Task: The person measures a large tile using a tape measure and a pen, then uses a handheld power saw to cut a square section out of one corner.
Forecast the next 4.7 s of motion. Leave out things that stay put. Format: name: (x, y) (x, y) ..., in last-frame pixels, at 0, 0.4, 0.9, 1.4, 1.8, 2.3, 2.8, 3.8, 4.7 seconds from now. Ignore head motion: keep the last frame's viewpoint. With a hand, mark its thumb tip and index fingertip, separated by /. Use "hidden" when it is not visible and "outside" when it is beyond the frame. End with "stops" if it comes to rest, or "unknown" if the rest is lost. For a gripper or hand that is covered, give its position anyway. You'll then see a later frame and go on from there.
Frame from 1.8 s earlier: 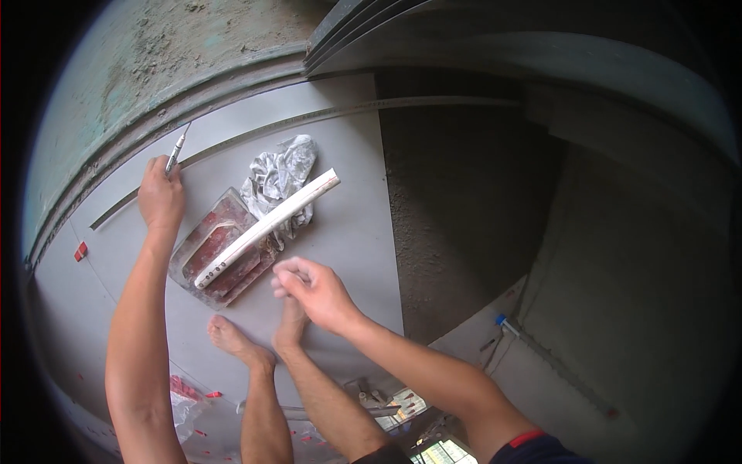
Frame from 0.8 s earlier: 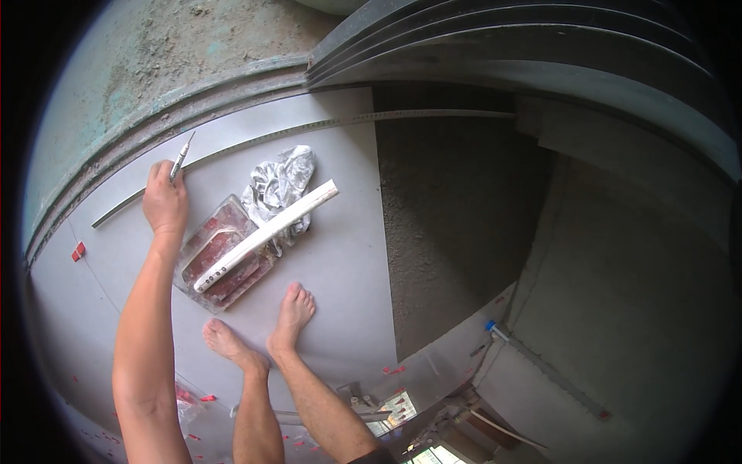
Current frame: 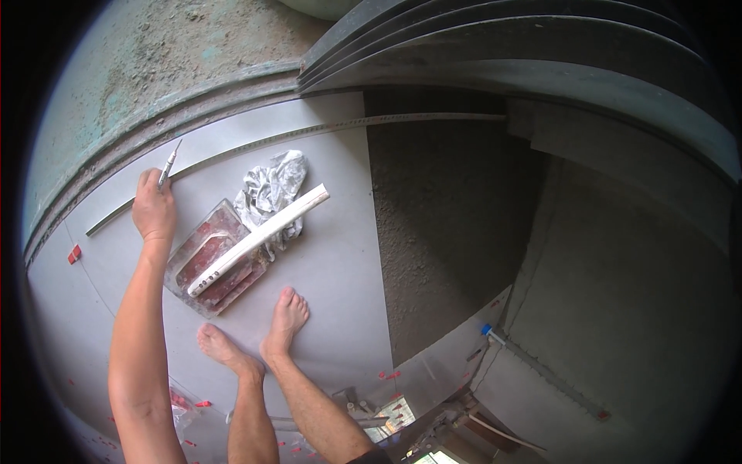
long steel measuring tape strip: (281, 136) (281, 137) (282, 137) (275, 138) (281, 143) (310, 245) (506, 433) outside outside
white marker pen: (169, 164) (169, 164) (168, 164) (170, 166) (169, 164) (71, 345) outside hidden outside
left hand: (163, 180)/(160, 173) (163, 181)/(159, 174) (162, 181)/(159, 175) (164, 182)/(160, 175) (161, 186)/(158, 179) (89, 377)/(85, 375) outside (505, 435)/(500, 435) outside
right hand: outside outside outside outside outside (306, 439)/(296, 437) outside outside outside

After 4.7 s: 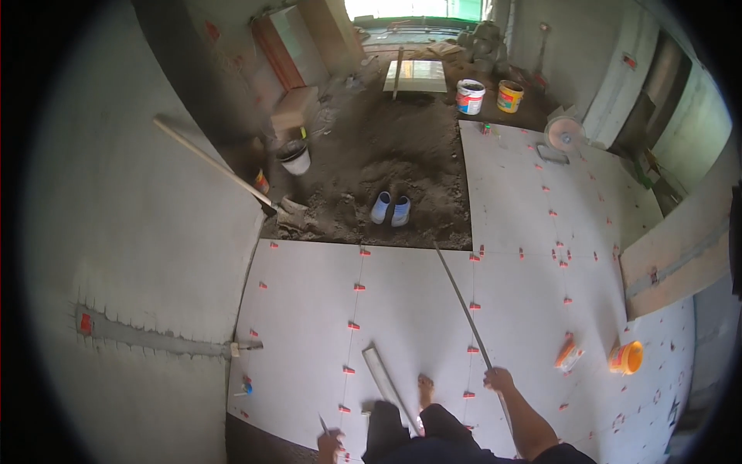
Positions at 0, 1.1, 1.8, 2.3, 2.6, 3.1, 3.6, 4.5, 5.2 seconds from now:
long steel measuring tape strip: (478, 339) (492, 230) (396, 166) (339, 160) (330, 175) (327, 154) (321, 129) (362, 123) (404, 75)
white marker pen: (325, 428) (368, 285) (368, 291) (447, 327) (448, 282) (443, 276) (413, 202) (327, 201) (306, 135)
left hand: (336, 432)/(339, 434) (379, 286)/(382, 294) (377, 281)/(381, 284) (445, 316)/(449, 314) (445, 273)/(448, 272) (435, 270)/(440, 270) (409, 194)/(413, 191) (337, 196)/(339, 196) (311, 135)/(311, 137)
right hand: (486, 374)/(485, 375) (502, 250)/(503, 255) (438, 173)/(444, 177) (379, 150)/(383, 152) (362, 148)/(366, 148) (349, 123)/(352, 123) (346, 104)/(349, 105) (395, 132)/(395, 133) (390, 97)/(393, 99)

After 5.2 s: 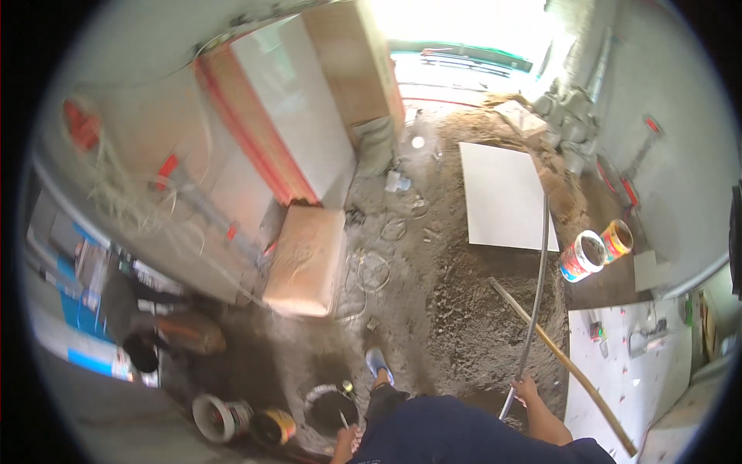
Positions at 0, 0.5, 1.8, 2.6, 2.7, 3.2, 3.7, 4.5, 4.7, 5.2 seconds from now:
long steel measuring tape strip: (536, 313) (517, 295) (458, 240) (565, 232) (573, 231) (497, 213) (472, 189) (478, 178) (471, 178) (464, 180)
white marker pen: (345, 422) (285, 290) (430, 130) (470, 133) (472, 131) (466, 131) (462, 144) (486, 181) (498, 225) (482, 243)
left hand: (357, 425)/(359, 432) (294, 294)/(294, 297) (425, 137)/(421, 137) (470, 138)/(462, 142) (473, 137)/(466, 141) (472, 133)/(464, 141) (466, 146)/(462, 152) (481, 176)/(483, 183) (477, 157)/(477, 158) (461, 147)/(464, 147)
right hand: (512, 381)/(514, 383) (470, 352)/(473, 362) (413, 230)/(409, 232) (534, 212)/(532, 216) (543, 208)/(542, 212) (484, 174)/(481, 175) (472, 178)/(466, 176) (480, 182)/(480, 185) (491, 219)/(493, 225) (475, 240)/(483, 245)

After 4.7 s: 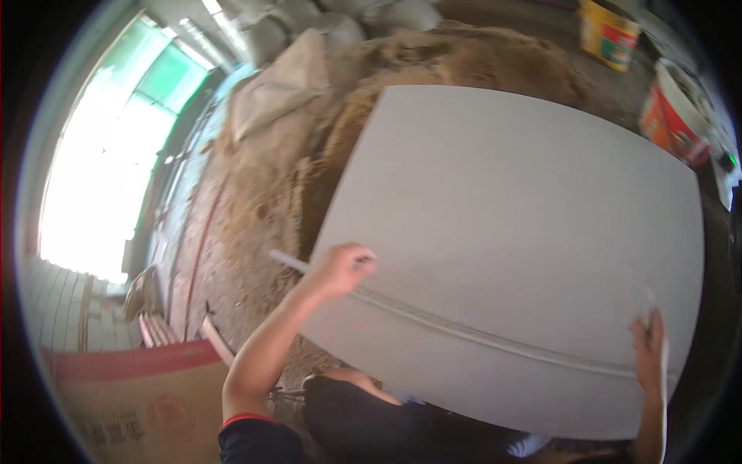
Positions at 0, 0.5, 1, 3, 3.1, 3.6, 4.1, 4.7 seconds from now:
long steel measuring tape strip: (452, 328) (424, 321) (428, 301) (512, 313) (488, 319) (445, 303) (430, 297) (419, 288)
white marker pen: (652, 316) (645, 362) (648, 347) (681, 361) (683, 359) (690, 353) (697, 349) (686, 343)
left hand: (367, 272)/(368, 266) (306, 283)/(307, 272) (309, 268)/(312, 261) (278, 254)/(277, 253) (303, 260)/(303, 254) (314, 268)/(315, 262) (316, 271)/(319, 264) (316, 263)/(318, 255)
right hand: (630, 330)/(632, 319) (631, 374)/(646, 355) (642, 356)/(648, 352) (681, 371)/(683, 368) (684, 369)/(685, 368) (684, 357)/(697, 343) (690, 350)/(703, 335) (677, 345)/(685, 336)

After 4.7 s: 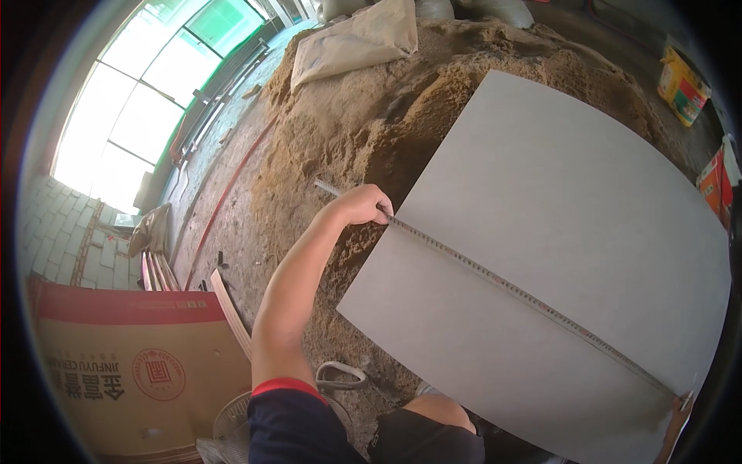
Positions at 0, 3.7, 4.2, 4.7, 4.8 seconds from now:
long steel measuring tape strip: (493, 278) (534, 392) (597, 368) (659, 332) (670, 323)
white marker pen: (688, 400) (664, 414) (660, 416) hidden hidden
left hand: (384, 223)/(388, 215) (361, 221)/(371, 219) unknown
right hand: (680, 400)/(688, 394) (661, 416)/(664, 420) (657, 420)/(659, 423) unknown

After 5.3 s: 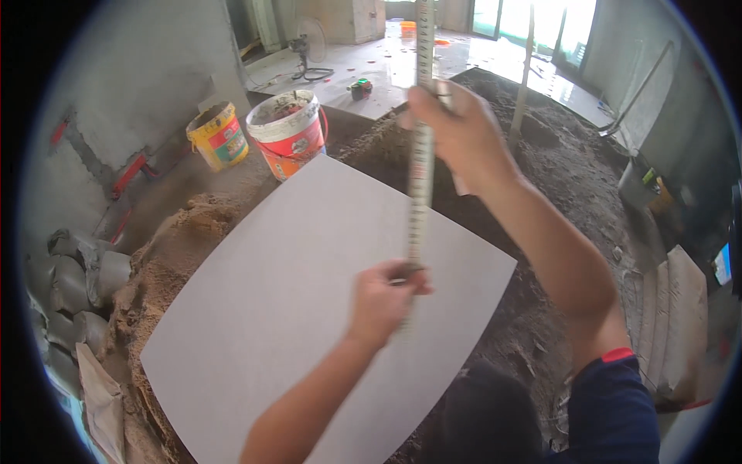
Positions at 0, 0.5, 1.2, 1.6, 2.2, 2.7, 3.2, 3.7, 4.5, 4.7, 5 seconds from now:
long steel measuring tape strip: (422, 151) (407, 219) (409, 236) (407, 235) (404, 248) (419, 253) (423, 240) (389, 254) (229, 386) (230, 365) (224, 371)
white marker pen: (452, 139) (487, 259) (513, 286) (510, 281) (511, 284) (512, 286) (502, 280) (477, 293) (372, 344) (374, 331) (412, 338)
left hand: (422, 279)/(421, 276) (348, 287)/(327, 268) (329, 191)/(303, 184) (339, 189)/(322, 175) (328, 190)/(316, 174) unknown
right hand: (418, 93)/(416, 111) (480, 266)/(484, 264) (509, 288)/(508, 284) (504, 283)/(506, 281) (507, 296)/(509, 290) (504, 294)/(503, 285) (497, 285)/(499, 280) (470, 298)/(473, 295) (366, 359)/(376, 351) (372, 350)/(378, 340) (406, 352)/(404, 344)

